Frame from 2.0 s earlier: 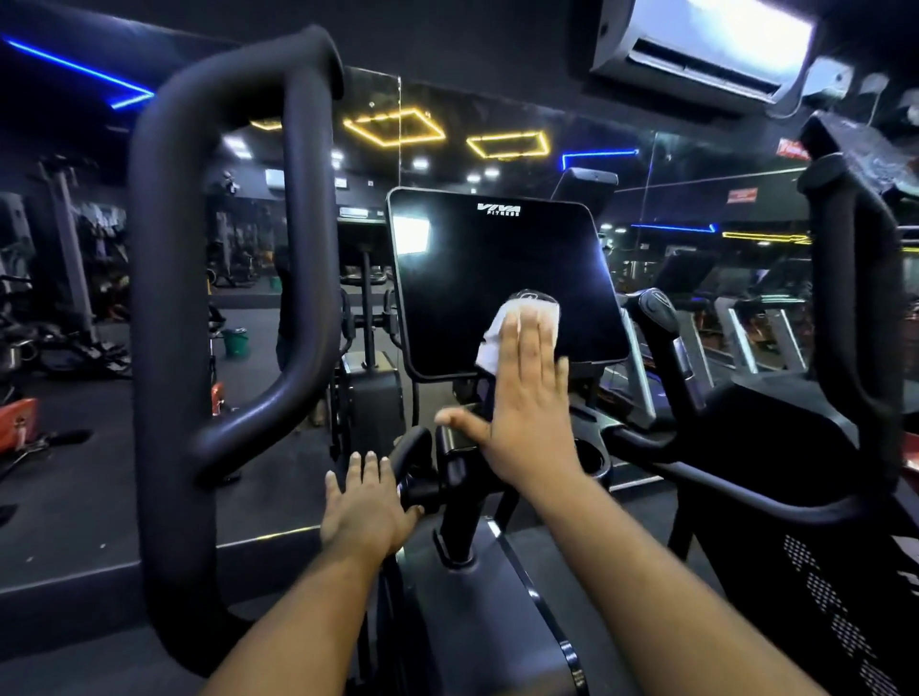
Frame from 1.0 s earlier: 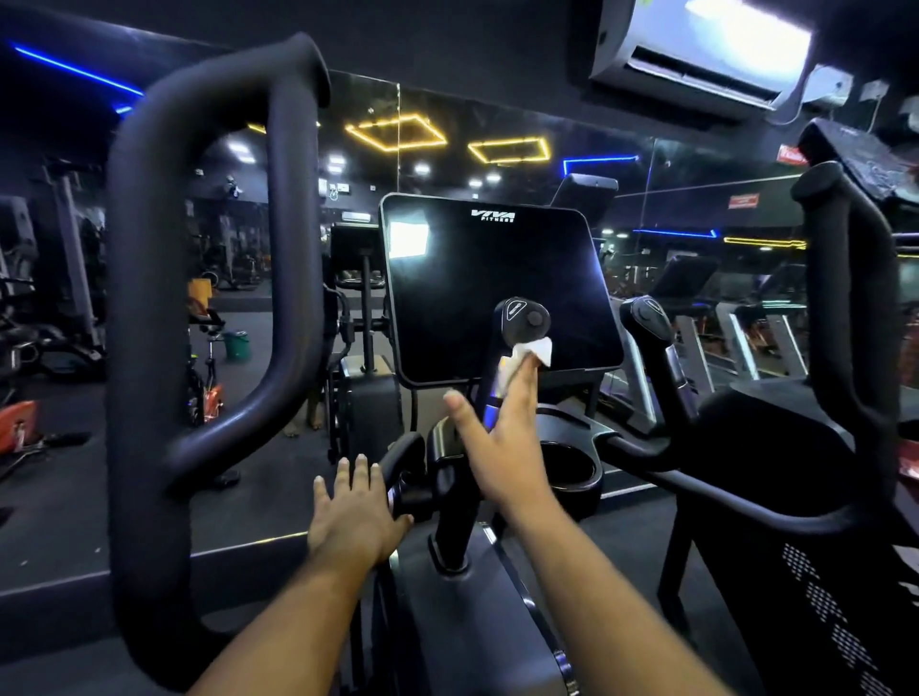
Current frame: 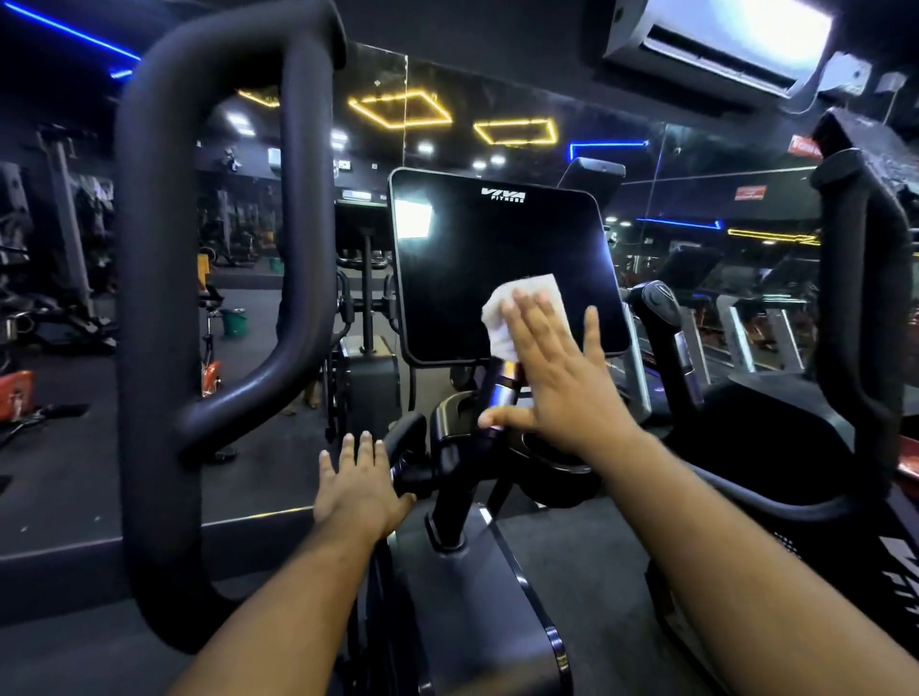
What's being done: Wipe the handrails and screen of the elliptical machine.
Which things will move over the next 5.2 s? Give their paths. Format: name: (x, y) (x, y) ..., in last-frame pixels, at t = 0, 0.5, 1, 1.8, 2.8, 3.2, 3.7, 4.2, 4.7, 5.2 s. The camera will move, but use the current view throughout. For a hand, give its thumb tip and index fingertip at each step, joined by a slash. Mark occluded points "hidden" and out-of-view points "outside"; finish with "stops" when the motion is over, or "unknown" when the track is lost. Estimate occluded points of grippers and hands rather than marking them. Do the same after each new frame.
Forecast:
white cleaning wipe: (520, 311) (495, 385) (499, 362) (546, 302) (418, 325) (262, 352) (253, 229) (274, 178) (271, 7) (270, 7)
left hand: (412, 483)/(374, 432) (411, 487)/(376, 434) (412, 486)/(377, 434) (415, 482)/(377, 430) (280, 425)/(298, 341) (192, 267)/(141, 146) (201, 289)/(150, 162) (201, 297)/(131, 158) (199, 295)/(99, 141) (198, 296)/(90, 146)
right hand: (478, 412)/(515, 306) (457, 511)/(470, 399) (471, 473)/(488, 390) (498, 342)/(549, 308) (428, 351)/(418, 320) (201, 483)/(257, 339) (199, 343)/(296, 198) (278, 226)/(305, 139) (303, 51)/outside (282, 57)/outside

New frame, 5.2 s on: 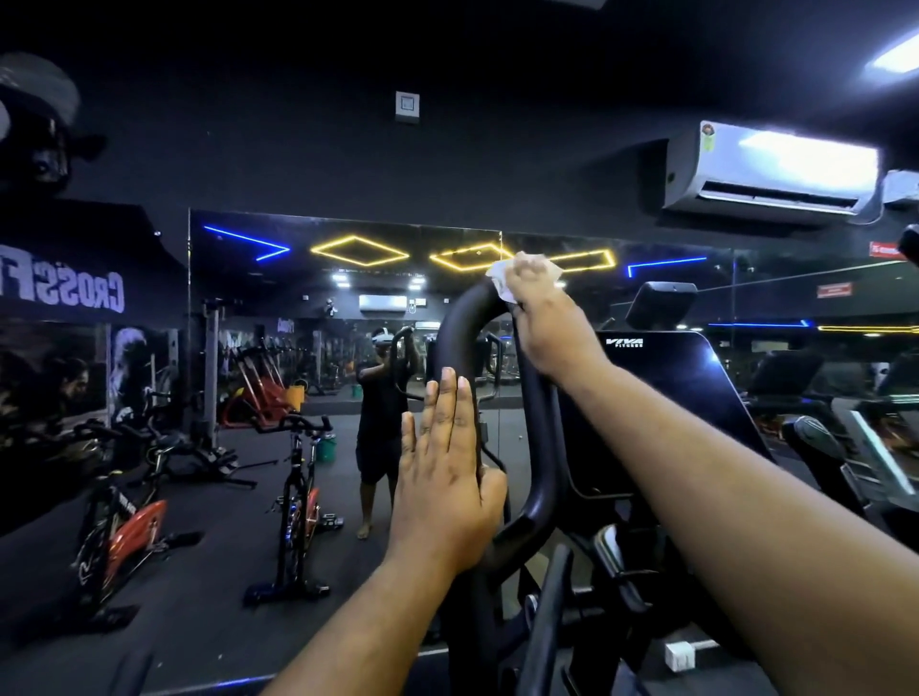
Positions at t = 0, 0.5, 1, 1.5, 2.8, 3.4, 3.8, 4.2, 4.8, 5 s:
white cleaning wipe: (518, 276) (499, 285) (489, 288) (460, 313) (467, 668) (494, 542) (544, 498) (526, 531) (544, 380) (543, 515)
left hand: (489, 461)/(454, 377) (489, 472)/(446, 386) (488, 482)/(441, 394) (481, 509)/(429, 431) (485, 537)/(475, 453) (480, 534)/(470, 450) (490, 545)/(469, 457) stops
right hand: (526, 302)/(515, 264) (508, 321)/(495, 278) (497, 326)/(484, 284) (469, 350)/(449, 313) outside/(478, 650) (512, 559)/(498, 502) (585, 495)/(565, 447) (530, 596)/(509, 536) (548, 427)/(531, 380) (552, 576)/(530, 517)

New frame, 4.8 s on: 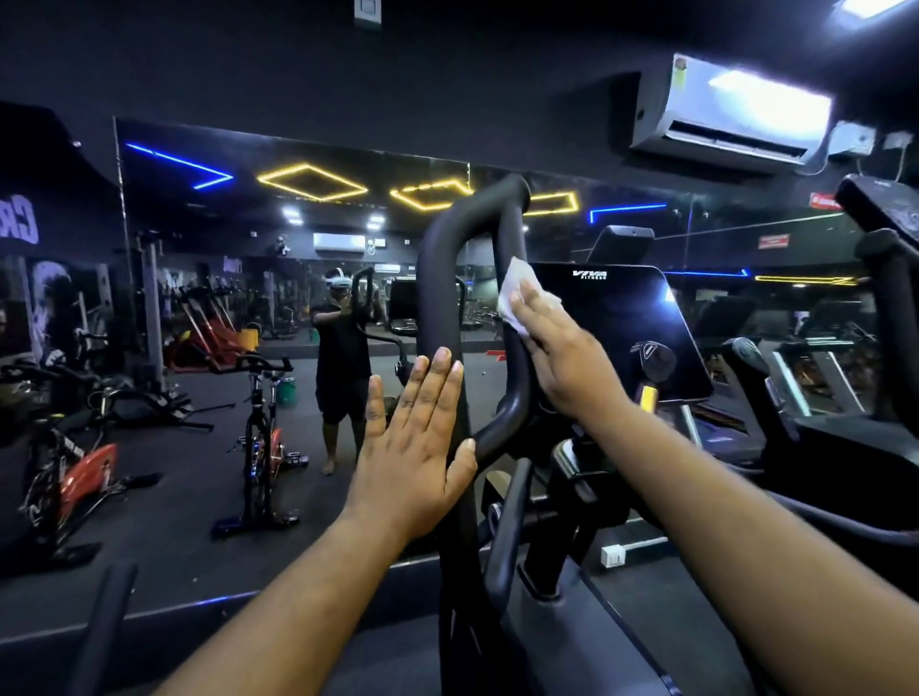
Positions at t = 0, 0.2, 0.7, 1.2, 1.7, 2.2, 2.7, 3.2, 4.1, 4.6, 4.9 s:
white cleaning wipe: (523, 294) (519, 414) (506, 404) (491, 210) (459, 351) (680, 416) (656, 345) (547, 316) (537, 275) (607, 275) (646, 278)
left hand: (465, 441)/(449, 367) (467, 442)/(448, 368) (467, 449)/(448, 376) (464, 452)/(448, 376) (462, 447)/(444, 375) (598, 476)/(591, 411) (585, 374)/(558, 338) (564, 362)/(539, 331) stops
right hand: (525, 338)/(511, 294) (526, 464)/(508, 416) (498, 448)/(487, 404) (504, 219)/(499, 178) (482, 374)/(457, 330) (709, 404)/(689, 399) (670, 347)/(664, 356) (552, 327)/(539, 308) (522, 301)/(528, 264) (582, 283)/(600, 265) (619, 283)/(646, 267)

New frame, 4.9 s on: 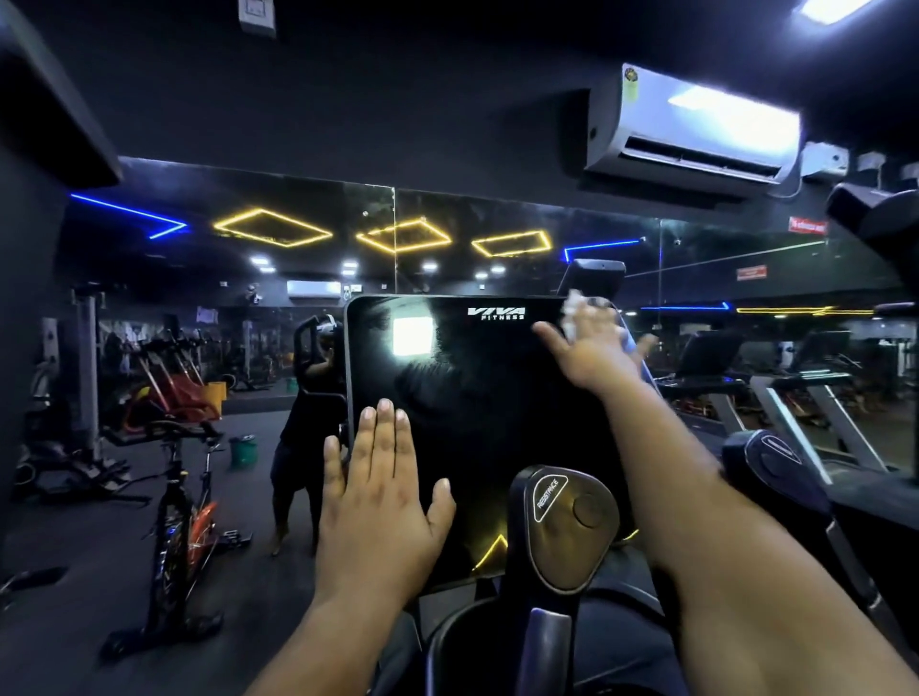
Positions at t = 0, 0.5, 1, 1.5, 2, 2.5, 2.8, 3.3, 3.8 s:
white cleaning wipe: (582, 313) (467, 307) (489, 315) (591, 342) (604, 367) (622, 398) (481, 455) (511, 456) (636, 377)
right hand: (535, 323)/(585, 296) (429, 340)/(463, 288) (454, 349)/(483, 292) (550, 356)/(594, 323) (560, 384)/(608, 344) (577, 418)/(625, 374) (457, 530)/(481, 430) (500, 559)/(515, 459) (577, 386)/(641, 369)

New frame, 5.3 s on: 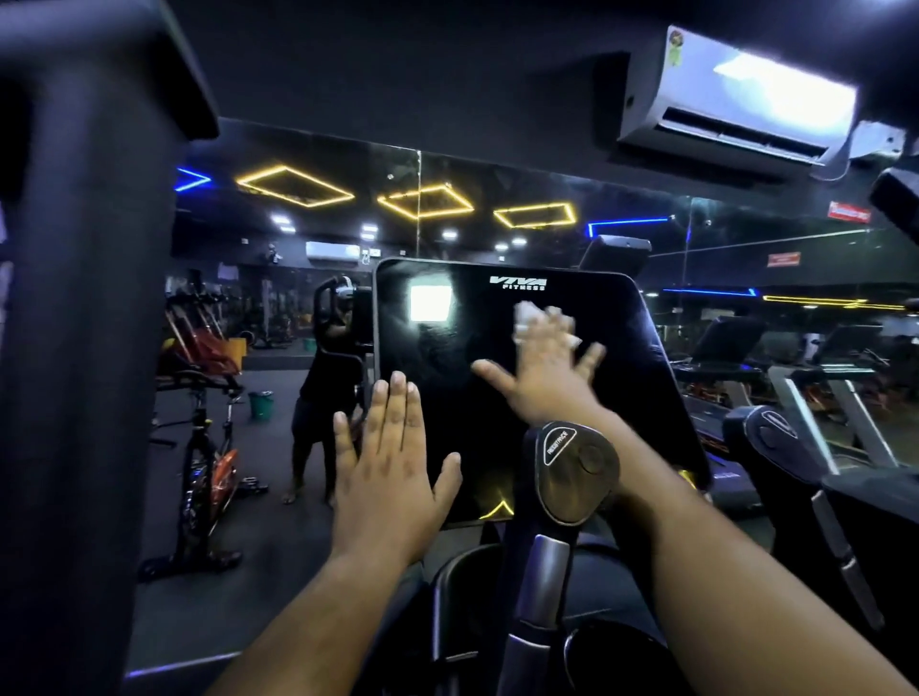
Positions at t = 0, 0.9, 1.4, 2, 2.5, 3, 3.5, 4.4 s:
white cleaning wipe: (537, 324) (428, 474) (448, 441) (507, 347) (515, 304) (372, 296) (590, 271) (651, 340)
left hand: (450, 451)/(403, 387) (454, 551)/(373, 420) (448, 521)/(389, 424) (462, 517)/(391, 421) (462, 518)/(400, 433) (460, 521)/(397, 438) (457, 517)/(396, 435) (461, 513)/(398, 432)
right hand: (478, 365)/(535, 313) (429, 570)/(431, 462) (441, 520)/(474, 434) (473, 398)/(508, 328) (478, 339)/(519, 287) (349, 345)/(369, 276) (545, 286)/(596, 266) (597, 355)/(652, 336)

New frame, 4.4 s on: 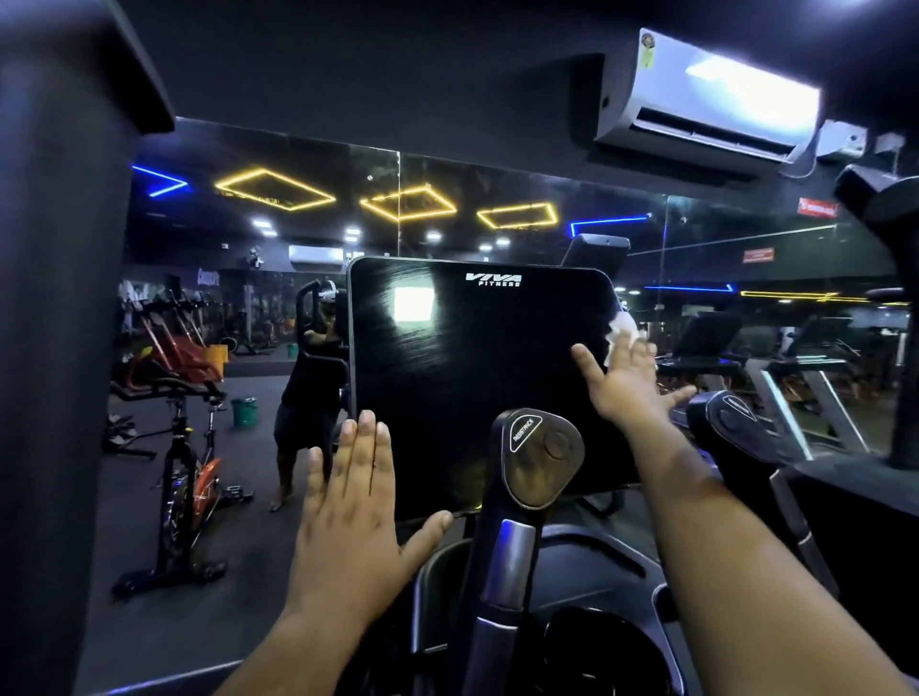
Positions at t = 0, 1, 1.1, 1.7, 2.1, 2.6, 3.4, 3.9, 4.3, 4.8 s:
white cleaning wipe: (623, 333) (646, 439) (606, 437) (608, 489) (609, 526) (611, 577) (606, 670) (606, 692) outside hidden
left hand: (439, 507)/(374, 429) (441, 514)/(366, 421) (444, 512)/(364, 420) (473, 647)/(426, 522) (471, 644)/(450, 553) (472, 643)/(466, 598) (461, 636)/(470, 601) (448, 651)/(446, 613) outside unknown
right hand: (571, 349)/(625, 329) (575, 507)/(651, 431) (551, 523)/(610, 431) (516, 621)/(504, 623) (479, 603)/(477, 585) (597, 603)/(599, 573) outside/(623, 665) outside outside unknown

